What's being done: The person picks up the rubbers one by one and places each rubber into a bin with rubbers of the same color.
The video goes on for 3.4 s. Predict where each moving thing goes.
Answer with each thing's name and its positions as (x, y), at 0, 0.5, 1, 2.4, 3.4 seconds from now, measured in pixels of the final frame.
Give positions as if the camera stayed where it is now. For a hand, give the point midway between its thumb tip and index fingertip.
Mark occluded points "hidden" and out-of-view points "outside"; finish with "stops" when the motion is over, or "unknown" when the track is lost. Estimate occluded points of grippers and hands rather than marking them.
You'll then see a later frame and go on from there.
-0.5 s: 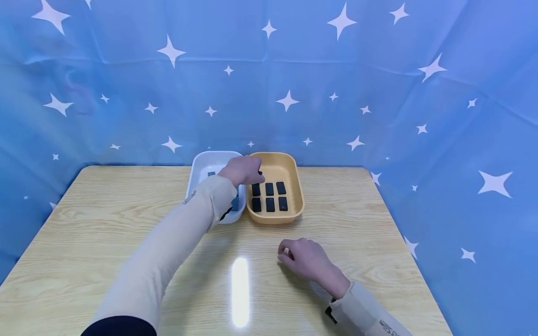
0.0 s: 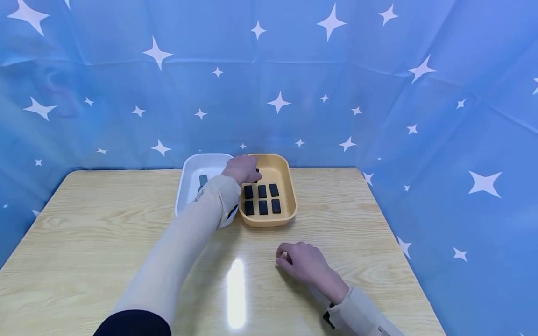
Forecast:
left hand: (264, 171) (263, 175) (259, 172) (258, 170) (233, 199)

